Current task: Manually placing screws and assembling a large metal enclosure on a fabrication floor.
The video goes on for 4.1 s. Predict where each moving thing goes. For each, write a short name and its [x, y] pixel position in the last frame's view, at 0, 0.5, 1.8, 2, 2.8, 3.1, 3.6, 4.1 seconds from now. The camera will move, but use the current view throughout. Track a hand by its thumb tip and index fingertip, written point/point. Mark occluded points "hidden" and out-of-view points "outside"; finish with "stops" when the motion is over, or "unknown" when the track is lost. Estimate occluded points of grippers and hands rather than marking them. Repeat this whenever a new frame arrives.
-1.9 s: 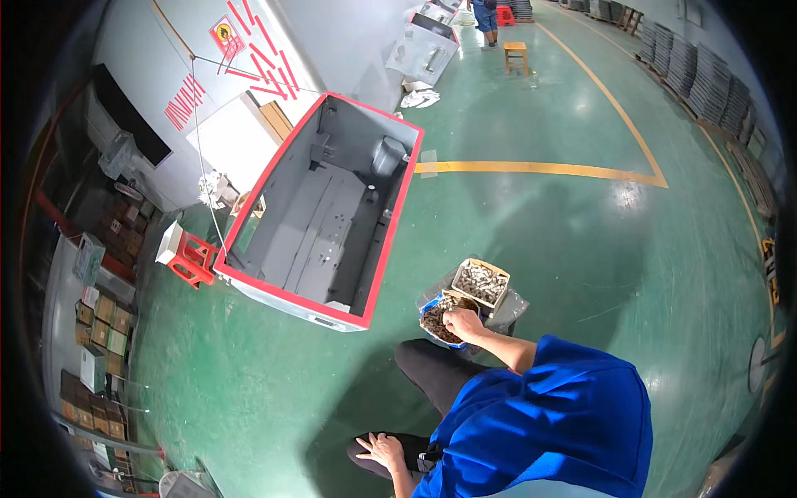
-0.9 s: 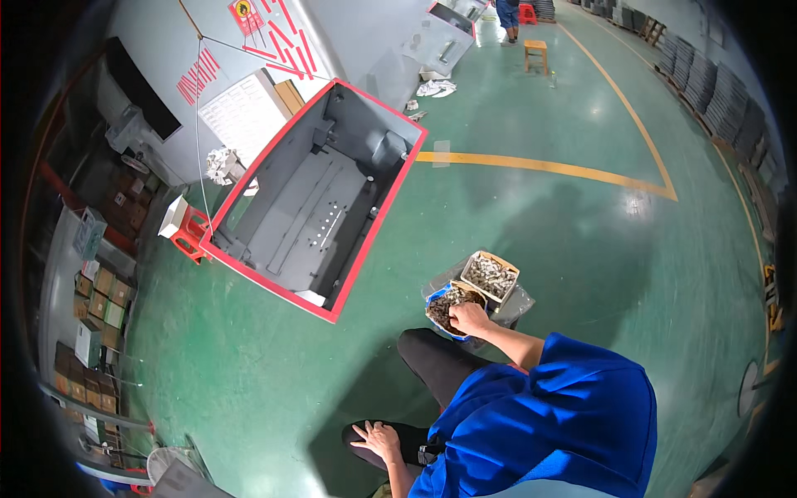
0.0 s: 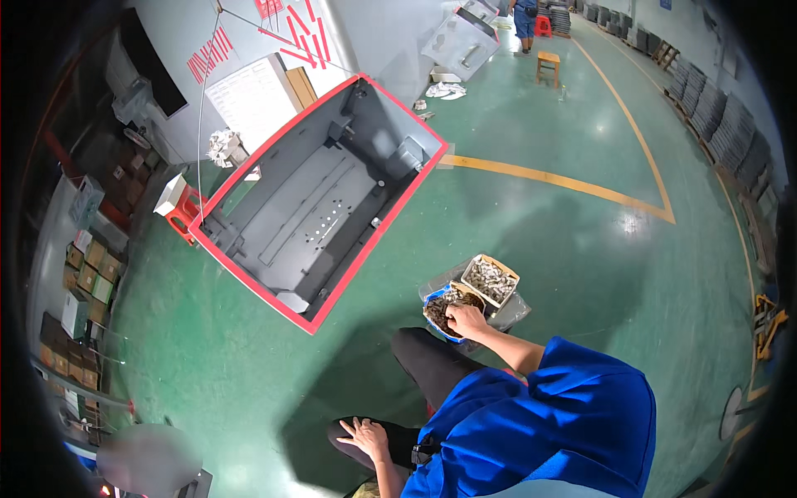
gray metal enclosure with red rim: [318, 203] [318, 203] [318, 203] [318, 203] [328, 206] [339, 197] [329, 183] [340, 183]
left hand: [371, 424]/[369, 421] [358, 423]/[356, 421] [371, 392]/[365, 382] [365, 350]/[355, 329] [348, 326]/[331, 293] [338, 324]/[324, 291] [290, 311]/[271, 278] [433, 206]/[392, 170]
right hand: [449, 321]/[450, 315] [436, 325]/[437, 318] [450, 321]/[450, 315] [459, 305]/[456, 297] [491, 278]/[489, 276] [494, 285]/[492, 282] [494, 288]/[493, 284] [489, 281]/[491, 280]

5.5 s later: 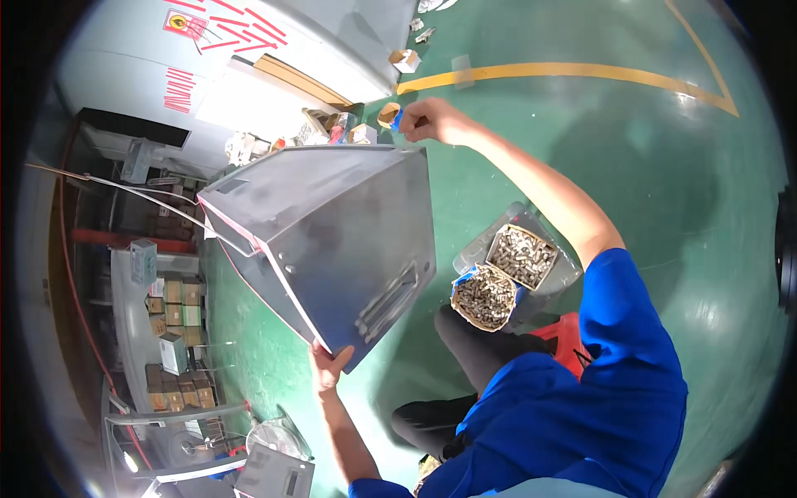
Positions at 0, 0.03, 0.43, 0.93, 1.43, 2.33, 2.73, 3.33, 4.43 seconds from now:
gray metal enclosure with red rim: [334, 243] [334, 241] [339, 234] [318, 252] [306, 289] [287, 250] [250, 300] [241, 358] [241, 358]
left hand: [352, 346]/[341, 332] [351, 347]/[341, 332] [352, 348]/[346, 338] [358, 353]/[352, 341] [370, 337]/[356, 312] [336, 323]/[306, 309] [371, 314]/[338, 295] [379, 350]/[362, 333] [453, 379]/[465, 375]
right hand: [412, 135]/[410, 130] [414, 136]/[412, 132] [426, 141]/[423, 135] [430, 145]/[439, 140] [448, 157]/[451, 150] [483, 325]/[484, 316] [485, 325]/[485, 315] [484, 323]/[481, 311] [435, 414]/[424, 401]

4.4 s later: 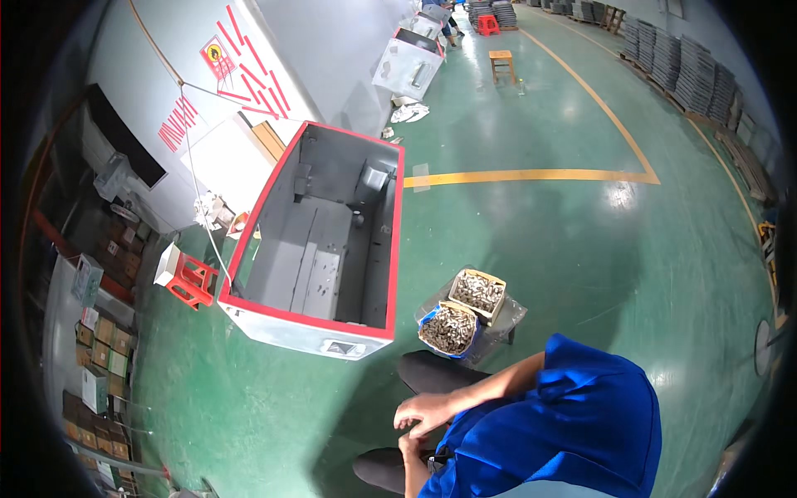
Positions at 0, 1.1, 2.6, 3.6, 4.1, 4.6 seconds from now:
left hand: [415, 430]/[426, 427] [397, 434]/[405, 428] stops
right hand: [412, 435]/[399, 425] [414, 481]/[391, 485] [416, 434]/[409, 431] [448, 346]/[443, 326] stops

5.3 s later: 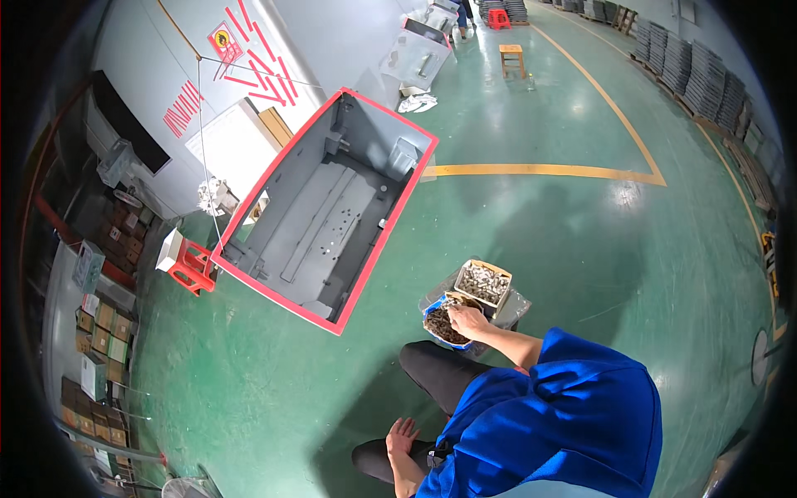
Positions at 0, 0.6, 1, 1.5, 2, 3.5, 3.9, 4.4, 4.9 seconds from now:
right hand: [452, 322]/[452, 314] [455, 338]/[445, 319] [453, 329]/[443, 318] [447, 326]/[444, 319] [452, 331]/[446, 321] [456, 336]/[457, 320] [458, 329]/[458, 317] [453, 317]/[452, 310] [455, 328]/[456, 318]

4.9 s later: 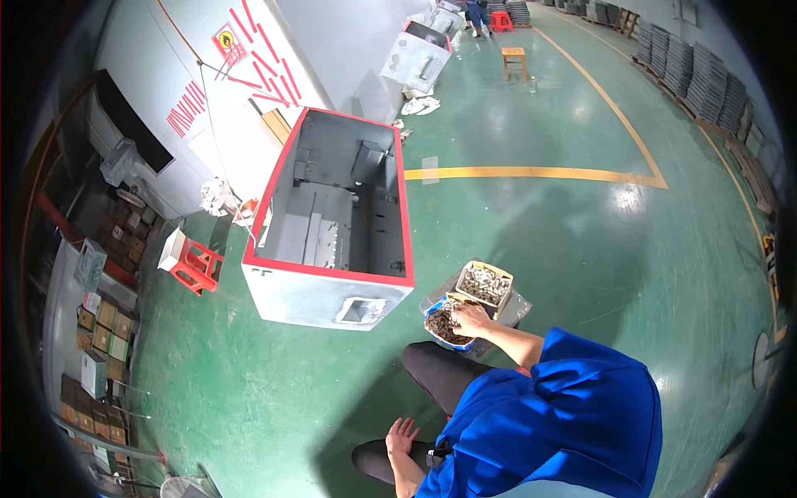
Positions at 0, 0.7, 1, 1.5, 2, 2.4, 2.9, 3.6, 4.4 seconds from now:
right hand: [456, 330]/[457, 320] [457, 321]/[458, 316] [455, 320]/[456, 315] [452, 318]/[456, 317] [454, 316]/[456, 313] [455, 316]/[457, 314] [456, 312]/[463, 307] [455, 312]/[467, 310] [446, 311]/[456, 311]

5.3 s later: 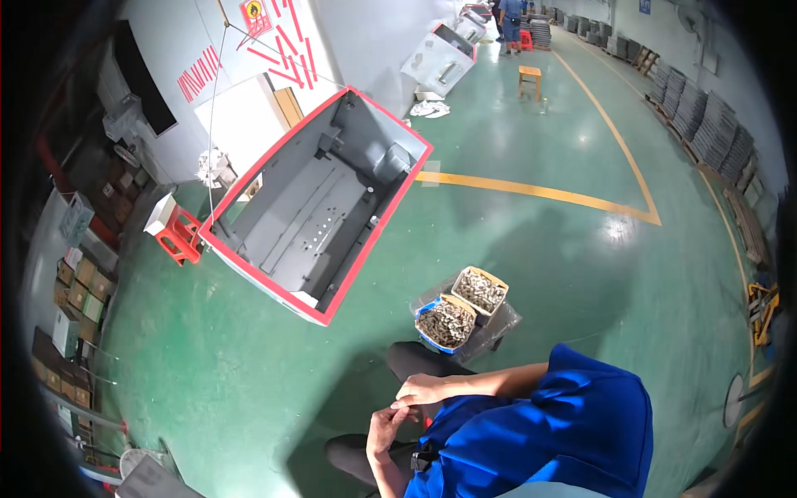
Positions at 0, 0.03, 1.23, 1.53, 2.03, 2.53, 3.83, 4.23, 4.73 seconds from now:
left hand: [407, 408]/[412, 410] [408, 409]/[414, 411] [399, 435]/[409, 440] [399, 436]/[409, 442] [410, 437]/[414, 438] [403, 440]/[408, 448] [400, 430]/[406, 433] stops
right hand: [395, 407]/[409, 403] [395, 408]/[411, 405] [390, 427]/[409, 444] [392, 428]/[409, 446] [395, 436]/[414, 447] [394, 437]/[407, 457] [389, 427]/[405, 441] [391, 429]/[412, 439] [395, 428]/[406, 445]

